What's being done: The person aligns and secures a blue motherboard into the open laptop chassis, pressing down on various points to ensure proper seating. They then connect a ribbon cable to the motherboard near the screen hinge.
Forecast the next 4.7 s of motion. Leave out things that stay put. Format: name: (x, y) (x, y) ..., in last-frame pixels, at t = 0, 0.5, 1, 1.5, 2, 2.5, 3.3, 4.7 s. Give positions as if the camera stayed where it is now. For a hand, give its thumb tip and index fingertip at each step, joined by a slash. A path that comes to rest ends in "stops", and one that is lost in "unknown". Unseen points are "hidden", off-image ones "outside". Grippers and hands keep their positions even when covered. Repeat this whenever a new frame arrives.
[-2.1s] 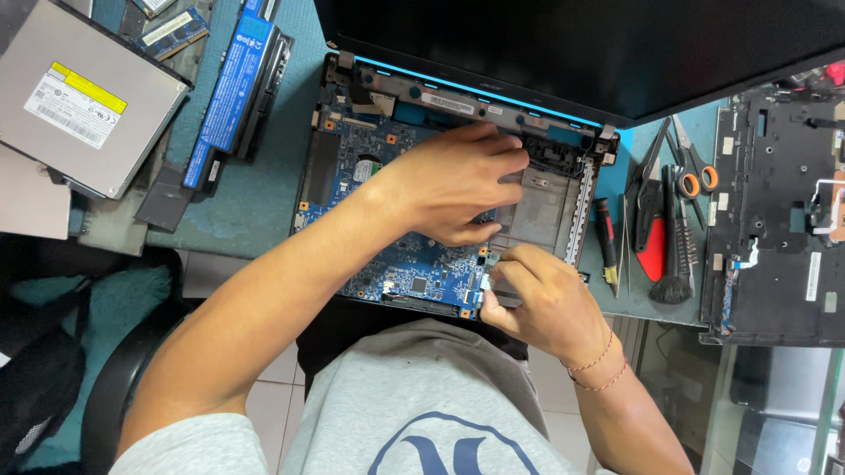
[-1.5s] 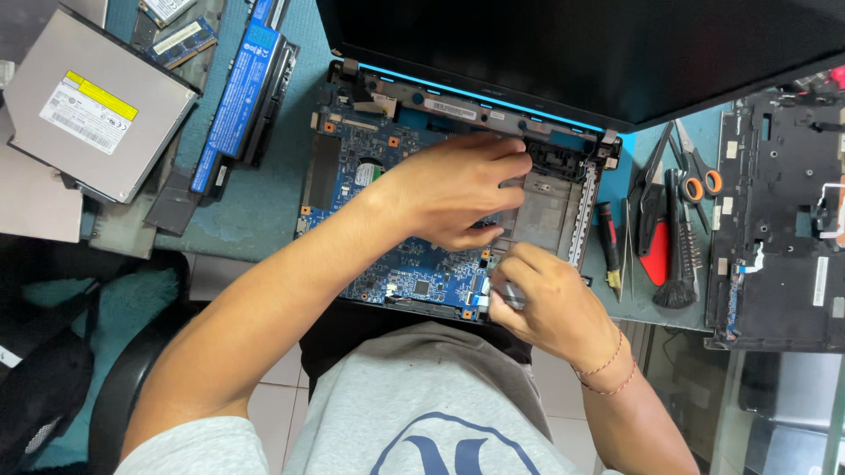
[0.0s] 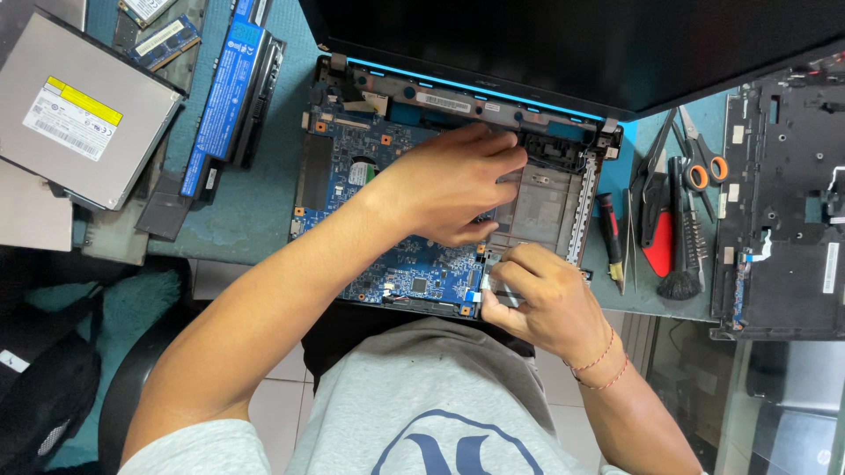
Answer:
left hand: (492, 221)/(500, 191) (494, 224)/(499, 194) (480, 237)/(488, 193) (370, 301)/(362, 275) (328, 295)/(319, 278) (270, 295)/(270, 272) (348, 298)/(270, 269) (303, 298)/(297, 276)
right hand: (476, 287)/(498, 280) (478, 287)/(489, 278) (485, 289)/(480, 275) (476, 291)/(476, 279) (475, 283)/(467, 268) (475, 212)/(489, 184) (448, 227)/(464, 157) (470, 244)/(495, 177)

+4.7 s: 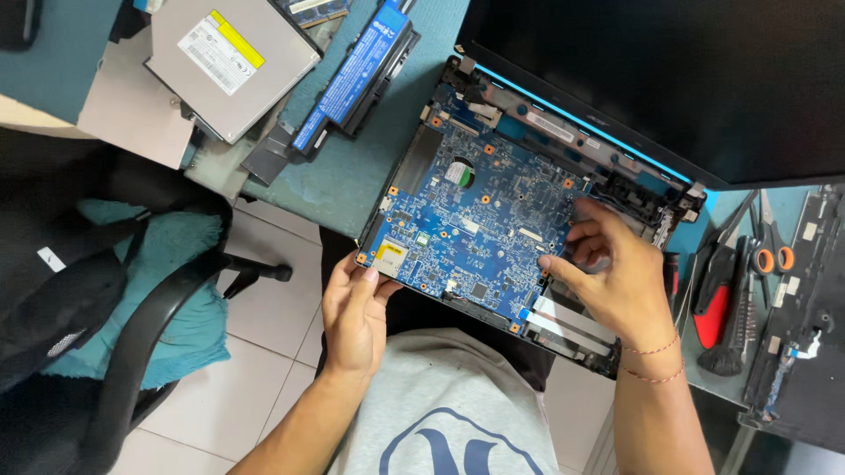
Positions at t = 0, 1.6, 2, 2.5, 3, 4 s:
right hand: (543, 263)/(582, 206) (542, 258)/(579, 197) (549, 253)/(581, 195) (562, 231)/(593, 177) stops

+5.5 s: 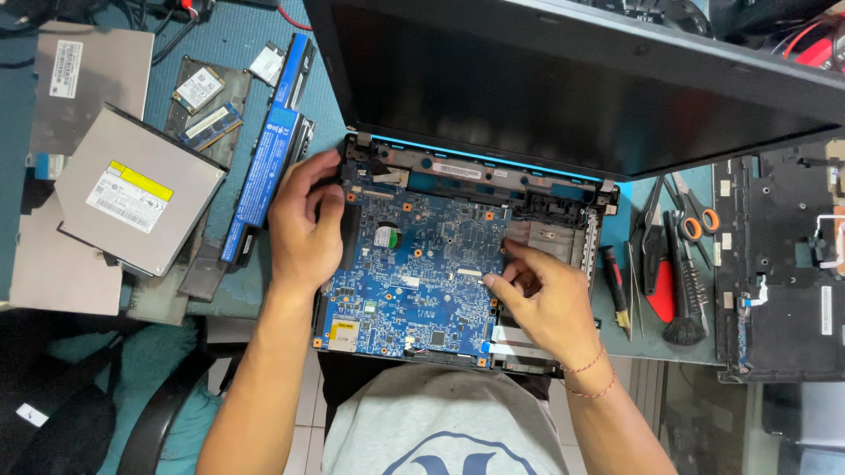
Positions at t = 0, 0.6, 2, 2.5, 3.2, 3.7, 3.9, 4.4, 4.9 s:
left hand: (336, 189)/(334, 151) (516, 251)/(495, 209) (507, 233)/(494, 206) (515, 240)/(496, 202) (504, 215)/(493, 213) stops
right hand: (492, 277)/(504, 245) (523, 220)/(526, 217) (527, 219)/(526, 213) (525, 229)/(521, 218) (526, 224)/(520, 219) (525, 220)/(523, 209) (526, 221)/(523, 211) (522, 219)/(518, 211) (529, 220)/(527, 213)

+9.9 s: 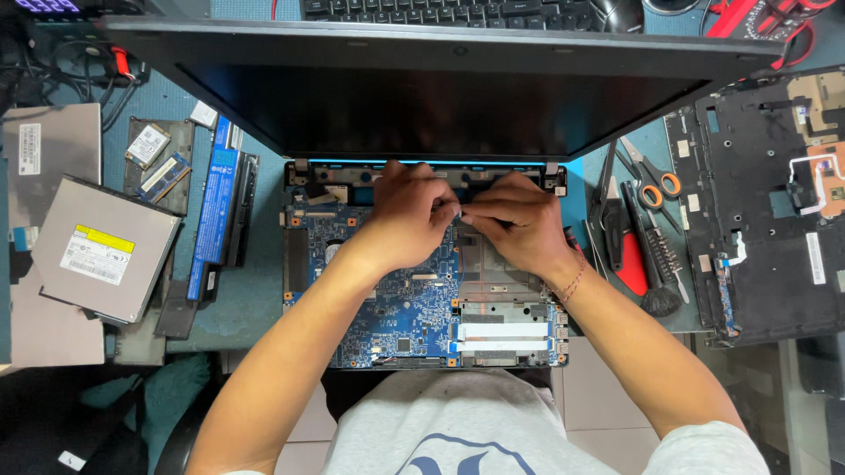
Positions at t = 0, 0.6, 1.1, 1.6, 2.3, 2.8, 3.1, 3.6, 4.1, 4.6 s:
blue motherboard: (374, 285) (374, 285) (374, 285) (374, 285) (371, 292) (370, 293) (369, 297) (360, 296) (362, 294) (371, 289)
left hand: (452, 211)/(449, 211) (450, 215)/(445, 217) (452, 216)/(449, 218) (453, 215)/(448, 217) (449, 222)/(446, 209) (391, 262)/(388, 239) (252, 358)/(249, 345) (305, 376)/(270, 341) (315, 369)/(280, 331) (331, 369)/(304, 362)
right hand: (465, 211)/(463, 210) (463, 211)/(460, 210) (466, 211)/(460, 210) (462, 215)/(458, 210) (461, 276)/(464, 253) (449, 283)/(454, 247) (455, 275)/(466, 241) (435, 285)/(457, 241) (437, 282)/(457, 242) (440, 287)/(465, 239)

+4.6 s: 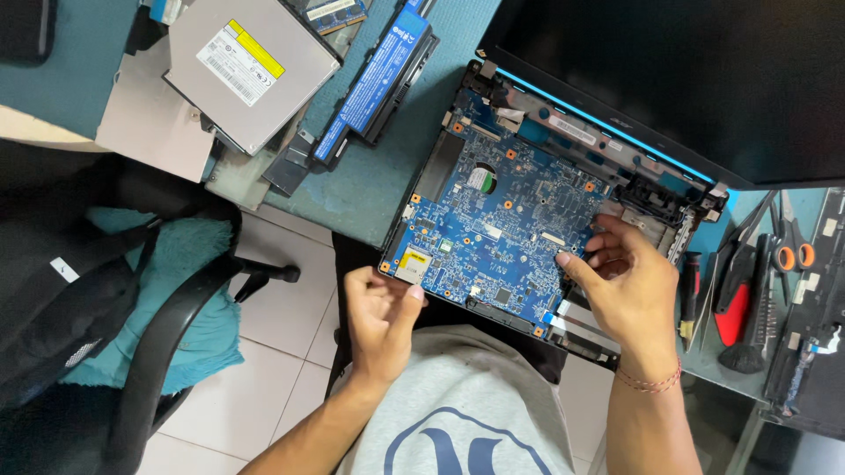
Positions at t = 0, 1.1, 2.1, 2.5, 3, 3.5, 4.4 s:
left hand: (420, 291)/(388, 272) (445, 297)/(445, 293) (444, 285)/(439, 317) (426, 159)/(426, 143) (447, 125)/(445, 114) (453, 128)/(448, 118) (448, 128)/(441, 118)
right hand: (560, 257)/(601, 222) (570, 244)/(603, 210) (491, 192)/(526, 144) (520, 178)/(546, 153) (590, 228)/(594, 230) (585, 214)/(595, 215) (589, 222)/(595, 215)

